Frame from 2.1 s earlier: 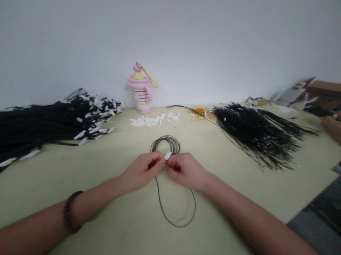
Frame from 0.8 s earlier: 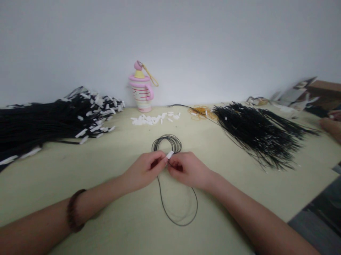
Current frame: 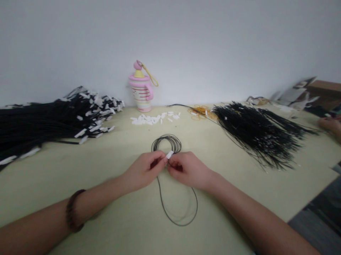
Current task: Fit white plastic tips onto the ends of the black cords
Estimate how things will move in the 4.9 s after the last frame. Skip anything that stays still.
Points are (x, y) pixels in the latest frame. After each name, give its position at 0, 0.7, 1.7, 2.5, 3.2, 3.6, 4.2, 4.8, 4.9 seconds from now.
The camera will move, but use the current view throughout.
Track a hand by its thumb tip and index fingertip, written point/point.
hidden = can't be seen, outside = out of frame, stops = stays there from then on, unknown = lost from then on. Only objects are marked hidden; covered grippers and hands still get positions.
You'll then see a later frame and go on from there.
left hand: (168, 159)/(166, 168) (168, 160)/(164, 169) (168, 160)/(164, 168) (168, 160)/(166, 168) (169, 161)/(166, 168) (168, 157)/(163, 167) (165, 150)/(164, 159) (162, 146)/(161, 154) (159, 143)/(158, 152)
right hand: (173, 170)/(176, 173) (174, 170)/(175, 173) (173, 170)/(175, 172) (173, 171)/(176, 172) (172, 172)/(175, 173) (171, 164)/(173, 171) (172, 158)/(171, 163) (175, 155)/(170, 157) (178, 154)/(173, 155)

